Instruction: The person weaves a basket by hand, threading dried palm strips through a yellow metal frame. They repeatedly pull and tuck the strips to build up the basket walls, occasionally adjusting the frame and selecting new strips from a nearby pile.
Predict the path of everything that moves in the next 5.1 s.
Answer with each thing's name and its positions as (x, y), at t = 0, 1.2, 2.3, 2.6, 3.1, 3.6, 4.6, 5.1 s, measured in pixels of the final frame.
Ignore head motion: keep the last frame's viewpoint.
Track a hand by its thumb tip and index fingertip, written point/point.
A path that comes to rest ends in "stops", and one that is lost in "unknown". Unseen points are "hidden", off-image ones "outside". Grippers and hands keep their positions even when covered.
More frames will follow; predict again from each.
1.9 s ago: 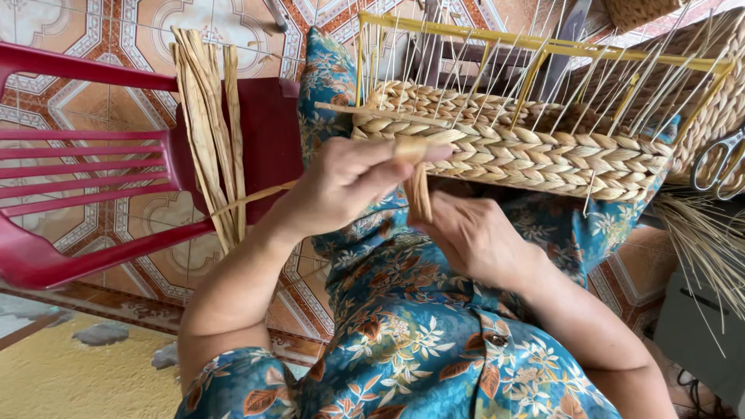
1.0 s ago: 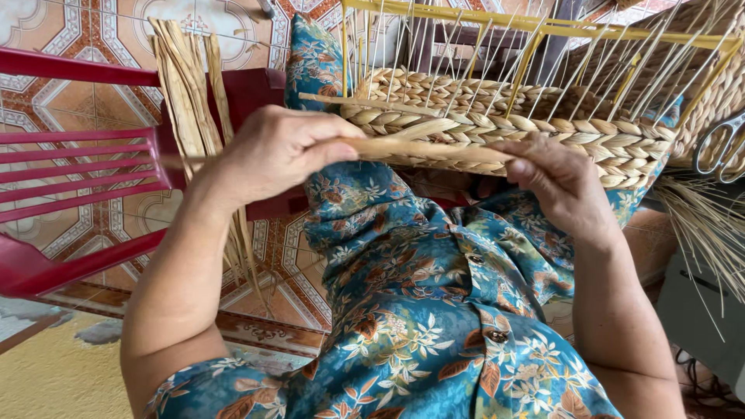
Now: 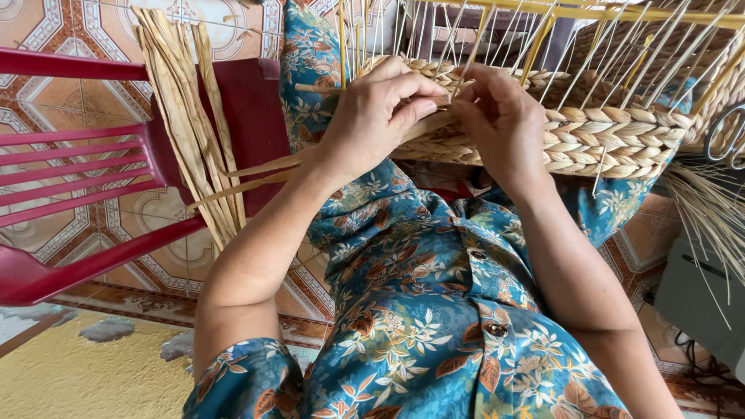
dried palm strip: (320, 154) (291, 156) (406, 37) (463, 24) (291, 86) (281, 95) (291, 61) (267, 186)
dried palm strip: (262, 182) (279, 172) (275, 177) (282, 172) (271, 175) (285, 174) (413, 29) (280, 55)
left hand: (434, 103)/(436, 89) (423, 119)/(422, 106) (435, 85)/(409, 91) (441, 79)/(432, 91) (393, 96)/(374, 93) (399, 129)/(397, 93) (417, 52)/(413, 56) (397, 103)/(382, 55)
right hand: (462, 101)/(466, 80) (461, 74)/(466, 76) (445, 93)/(452, 85) (460, 81)/(460, 80) (435, 93)/(427, 89) (449, 81)/(448, 66) (441, 87)/(437, 76) (415, 99)/(409, 92)

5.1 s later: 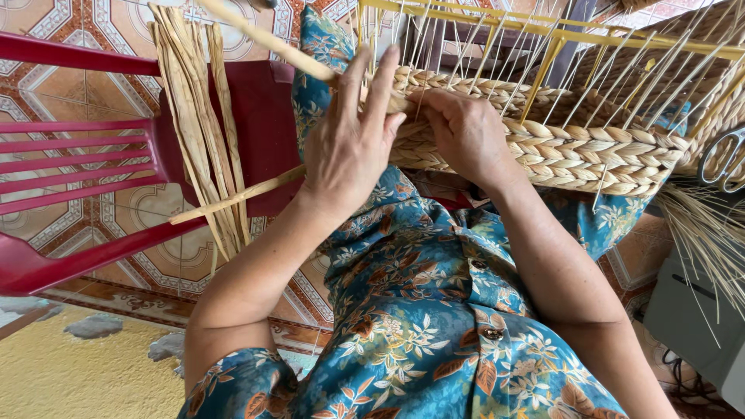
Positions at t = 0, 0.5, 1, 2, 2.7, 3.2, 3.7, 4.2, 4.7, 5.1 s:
dried palm strip: (268, 186) (263, 200) (358, 63) (350, 167) (212, 60) (434, 35) (342, 120) (254, 114) (241, 116) (331, 154)
dried palm strip: (291, 56) (280, 159) (222, 170) (320, 110) (245, 72) (260, 95) (343, 140) (248, 141) (362, 45) (380, 37)
left hand: (404, 111)/(393, 63) (390, 134)/(399, 99) (401, 97)/(375, 83) (349, 89)/(332, 86) (378, 111)/(364, 92) (398, 68)/(391, 84) (348, 118)/(330, 122) (367, 127)/(357, 102) (356, 116)/(345, 99) (362, 75)/(370, 71)
right hand: (421, 109)/(415, 101) (429, 91)/(432, 88) (412, 96)/(417, 91) (407, 91)/(415, 84) (387, 103)/(390, 96) (417, 87)/(412, 80) (398, 93)/(401, 91) (397, 100)/(399, 86) (388, 95)/(395, 83) (395, 84)/(402, 83)

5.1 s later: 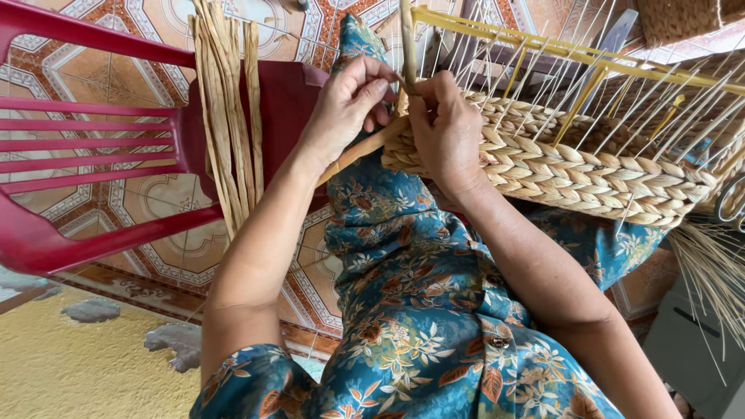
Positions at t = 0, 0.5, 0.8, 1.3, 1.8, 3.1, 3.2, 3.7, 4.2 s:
woven basket with yellow metal frame: (553, 134) (551, 135) (548, 131) (536, 126) (548, 123) (532, 104) (513, 87) (532, 117) (537, 101)
dried palm strip: (355, 154) (350, 165) (355, 167) (355, 167) (364, 145) (411, 63) (457, 76) (565, 176) (612, 167)
dried palm strip: (409, 47) (412, 28) (392, 46) (336, 81) (321, 74) (354, 89) (367, 102) (509, 228) (509, 228)
left hand: (387, 82)/(395, 79) (395, 86)/(411, 70) (371, 84)/(379, 84) (320, 54)/(321, 55) (388, 142)/(360, 78) outside outside (421, 112)/(404, 46) (532, 168)/(547, 139)
right hand: (419, 94)/(426, 93) (401, 95)/(406, 100) (433, 98)/(420, 85) (458, 103)/(448, 94) (407, 82)/(407, 68) (408, 95)/(425, 66) (460, 122)/(479, 75) (632, 173)/(670, 139) (609, 168)/(637, 144)

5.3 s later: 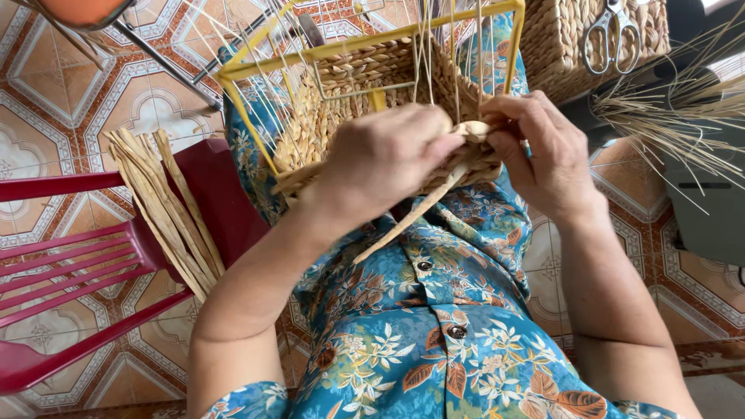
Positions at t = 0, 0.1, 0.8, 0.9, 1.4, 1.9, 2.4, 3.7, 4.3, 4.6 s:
woven basket with yellow metal frame: (378, 114) (382, 114) (379, 123) (378, 125) (386, 124) (388, 125) (387, 124) (394, 120) (392, 112) (396, 113)
dried palm strip: (448, 135) (408, 110) (484, 82) (284, 173) (305, 195) (258, 227) (311, 244) (482, 59) (281, 207) (287, 189)
dried palm strip: (413, 215) (413, 215) (434, 228) (412, 259) (470, 150) (419, 74) (404, 136) (343, 130) (419, 166) (434, 143)
left hand: (463, 142)/(434, 140) (402, 125)/(403, 117) (497, 129)/(499, 123) (487, 161)/(490, 146) (481, 193)/(448, 163) (431, 115)/(450, 119) (470, 157)/(473, 150) (467, 113)/(453, 119) (392, 161)/(378, 158) (423, 159)/(429, 132)
right hand: (496, 130)/(495, 112) (485, 134)/(491, 110) (503, 112)/(500, 109) (494, 121)/(489, 114) (500, 122)/(504, 118) (481, 125)/(487, 118) (473, 128)/(467, 123) (479, 116)/(485, 109) (456, 116)/(469, 116) (491, 100)/(493, 97)

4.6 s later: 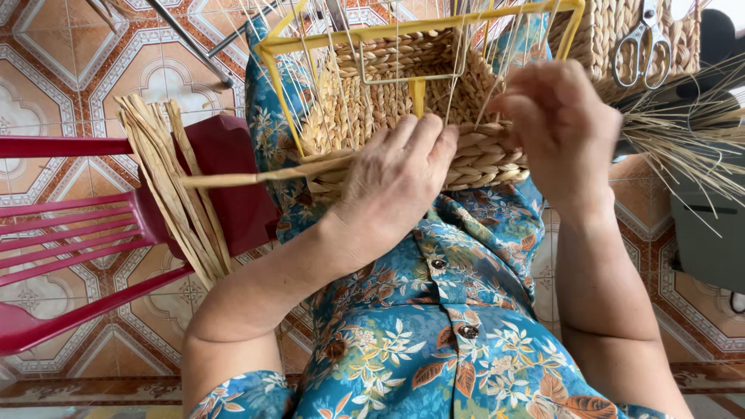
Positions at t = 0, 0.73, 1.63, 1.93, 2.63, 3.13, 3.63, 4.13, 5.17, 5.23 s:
woven basket with yellow metal frame: (413, 102) (421, 106) (417, 104) (419, 103) (427, 109) (428, 108) (422, 104) (419, 78) (446, 105) (449, 107)
dried palm strip: (291, 172) (284, 166) (339, 159) (268, 178) (416, 49) (462, 55) (478, 75) (382, 105) (321, 163) (321, 163)
dried palm strip: (452, 135) (498, 67) (272, 227) (323, 201) (419, 151) (394, 188) (405, 177) stops
left hand: (436, 153)/(445, 125) (475, 120)/(467, 116) (421, 188)/(432, 133) (405, 153)/(412, 134) (429, 174)/(420, 172) (423, 113)/(425, 108) (384, 133)/(393, 131) (375, 120)/(389, 132) (210, 176)/(183, 149) (206, 185)/(184, 163)
right hand: (513, 98)/(516, 95) (483, 118)/(487, 104) (474, 122)/(480, 99) (444, 157)/(443, 124) (462, 114)/(470, 106) (413, 162)/(431, 136) (421, 152)/(434, 117) (486, 115)/(480, 96) (557, 107)/(556, 105) (566, 117)/(565, 110)

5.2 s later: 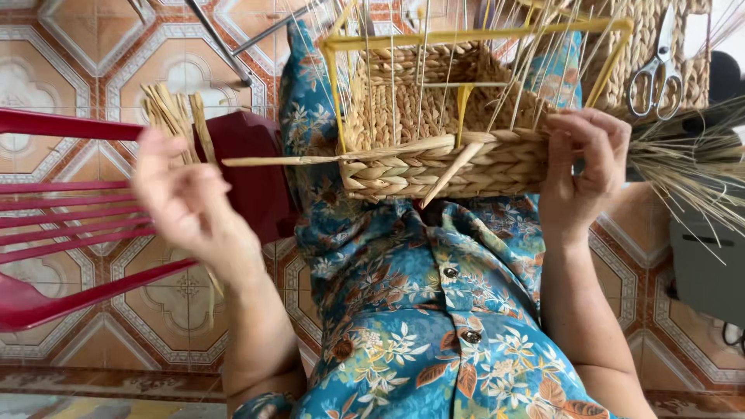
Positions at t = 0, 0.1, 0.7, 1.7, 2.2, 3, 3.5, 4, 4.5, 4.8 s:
woven basket with yellow metal frame: (454, 116) (457, 118) (464, 120) (478, 125) (463, 117) stops
dried palm strip: (332, 158) (332, 158) (304, 166) (364, 203) stops
dried palm strip: hidden hidden hidden hidden hidden (221, 150) (405, 220) (426, 253) (441, 236) (350, 222)
left hand: (227, 163)/(206, 135) (225, 170)/(208, 146) (429, 151)/(430, 139) (436, 156)/(416, 154) (246, 156)/(244, 139) (228, 163)/(222, 166) (327, 284)/(352, 293) (425, 283)/(403, 235) (437, 261)/(428, 241) (331, 245)/(326, 236)
right hand: (556, 127)/(555, 125) (564, 136)/(564, 130) (454, 152)/(452, 129) (471, 143)/(478, 146) (576, 148)/(574, 135) (589, 166)/(586, 170) (446, 191)/(445, 177) (457, 294)/(482, 262) (463, 255)/(472, 227) (569, 215)/(572, 199)

